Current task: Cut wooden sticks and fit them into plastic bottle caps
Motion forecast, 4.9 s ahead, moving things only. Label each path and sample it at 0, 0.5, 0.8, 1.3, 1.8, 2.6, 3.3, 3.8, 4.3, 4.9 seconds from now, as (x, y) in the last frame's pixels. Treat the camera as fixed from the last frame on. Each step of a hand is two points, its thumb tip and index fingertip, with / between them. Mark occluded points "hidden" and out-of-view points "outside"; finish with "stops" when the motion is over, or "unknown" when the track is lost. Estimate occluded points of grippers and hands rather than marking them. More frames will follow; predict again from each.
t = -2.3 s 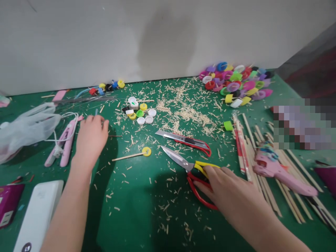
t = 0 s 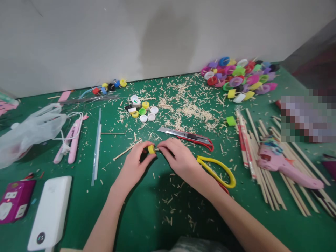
yellow bottle cap: (152, 149) (151, 149) (149, 149) (143, 155) (142, 155) (145, 159) (151, 164) (157, 165) (159, 165) (157, 169)
short wooden stick piece: (158, 150) (157, 148) (155, 148) (147, 157) (146, 159) (149, 157) hidden hidden hidden hidden
left hand: (153, 153)/(153, 145) (153, 153)/(153, 144) (150, 150)/(152, 143) (137, 149)/(145, 153) (137, 151)/(144, 155) (150, 157)/(146, 160) (157, 162)/(150, 166) (161, 161)/(154, 164) (164, 160)/(154, 164) (162, 163)/(152, 168)
right hand: (160, 147)/(156, 150) (164, 145)/(159, 147) (162, 149)/(156, 149) (156, 160)/(152, 161) (154, 160)/(148, 164) (150, 161)/(148, 166) (162, 157)/(156, 162) (159, 159)/(164, 171) (168, 168)/(154, 167) (157, 162)/(160, 174)

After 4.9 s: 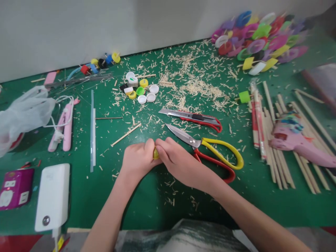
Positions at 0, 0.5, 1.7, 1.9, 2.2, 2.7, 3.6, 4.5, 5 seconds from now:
left hand: (162, 147)/(151, 152) (158, 147)/(150, 151) (159, 153)/(153, 151) (163, 154)/(151, 152) stops
right hand: (156, 146)/(159, 158) (156, 147)/(160, 160) (156, 143)/(157, 151) (155, 146)/(159, 156) (160, 143)/(157, 156) (161, 150)/(155, 159) (159, 145)/(160, 154) (152, 125)/(157, 138) (152, 126)/(157, 138)

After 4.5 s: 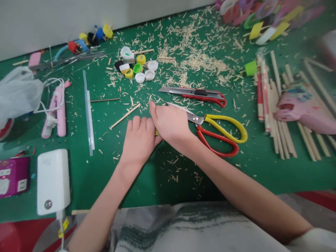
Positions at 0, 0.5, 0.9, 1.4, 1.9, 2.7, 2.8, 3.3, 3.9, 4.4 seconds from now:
yellow bottle cap: (157, 132) (159, 132) (142, 124) (146, 125) (154, 132) outside outside stops
long wooden stick: (125, 116) (125, 116) (125, 116) (125, 116) (125, 116) (125, 116) (125, 116) (125, 116) (122, 113) (126, 99)
short wooden stick piece: hidden hidden (139, 125) (148, 121) (150, 130) outside hidden hidden hidden hidden
left hand: (162, 131)/(151, 129) (161, 133)/(152, 128) (151, 125)/(146, 124) (154, 126)/(148, 114) (154, 132)/(154, 127) (148, 127)/(150, 118) (145, 126)/(148, 118) (142, 122)/(146, 116) (123, 114)/(122, 114) (128, 98)/(130, 94)
right hand: (150, 104)/(156, 119) (151, 105)/(156, 120) (157, 104)/(154, 117) (155, 118)/(153, 123) (159, 126)/(155, 134) outside outside (183, 83)/(175, 92) (189, 93)/(184, 95) (185, 100)/(180, 99)

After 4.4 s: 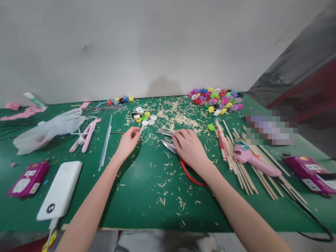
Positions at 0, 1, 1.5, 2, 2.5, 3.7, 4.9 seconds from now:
long wooden stick: (139, 133) (139, 134) (141, 136) (149, 138) (148, 142) stops
red utility knife: (171, 134) (171, 134) (177, 134) (167, 140) (163, 141) stops
left hand: (140, 132)/(141, 131) (142, 133)/(141, 129) (144, 136)/(143, 132) (152, 139)/(153, 137) (160, 141)/(157, 141) (159, 140)/(156, 142) (162, 140)/(157, 143)
right hand: (173, 139)/(172, 138) (177, 136)/(178, 132) (182, 137)/(180, 135) (165, 141)/(168, 141) (162, 143)/(165, 142) stops

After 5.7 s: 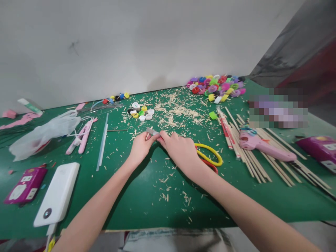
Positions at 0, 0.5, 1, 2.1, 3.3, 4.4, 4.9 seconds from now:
long wooden stick: (147, 135) (147, 134) (147, 136) (148, 137) (149, 139) (150, 140) (152, 140)
red utility knife: (160, 137) (166, 130) (160, 138) (161, 135) (160, 135) (162, 138) (163, 138)
left hand: (159, 133)/(147, 141) (158, 133)/(145, 142) (158, 134)/(154, 138) (161, 138)/(153, 141) (162, 137)/(150, 144) (164, 139)/(157, 142) (164, 139)/(152, 147)
right hand: (159, 139)/(165, 138) (164, 132)/(169, 133) (159, 137)/(162, 137) (158, 138)/(162, 133) (161, 138)/(164, 138) (160, 139)/(164, 137) (165, 140)/(168, 140)

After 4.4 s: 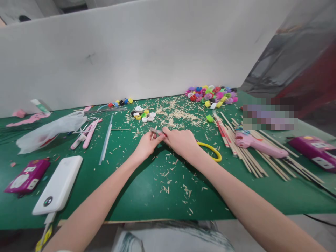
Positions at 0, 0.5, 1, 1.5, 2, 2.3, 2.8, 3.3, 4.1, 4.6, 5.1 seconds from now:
red utility knife: (163, 135) (164, 135) (166, 130) (167, 133) (163, 134) (162, 134) (160, 133) (174, 122) (162, 134) stops
left hand: (165, 135)/(158, 138) (164, 135)/(154, 142) (161, 135)/(151, 142) (164, 132)/(152, 138) (164, 134)/(154, 138) (164, 132)/(154, 140) (161, 128)/(154, 137) (161, 135)/(151, 141) (164, 135)/(157, 142) (162, 129)/(154, 139) (162, 135)/(151, 141)
right hand: (162, 136)/(165, 135) (166, 136)/(169, 138) (168, 130)/(173, 135) (162, 133)/(167, 133) (160, 135)/(166, 134) (161, 135)/(167, 135) (159, 132)/(165, 134) (172, 123)/(178, 128) (161, 135)/(166, 136) (160, 133)/(166, 136) (159, 134)/(164, 135)

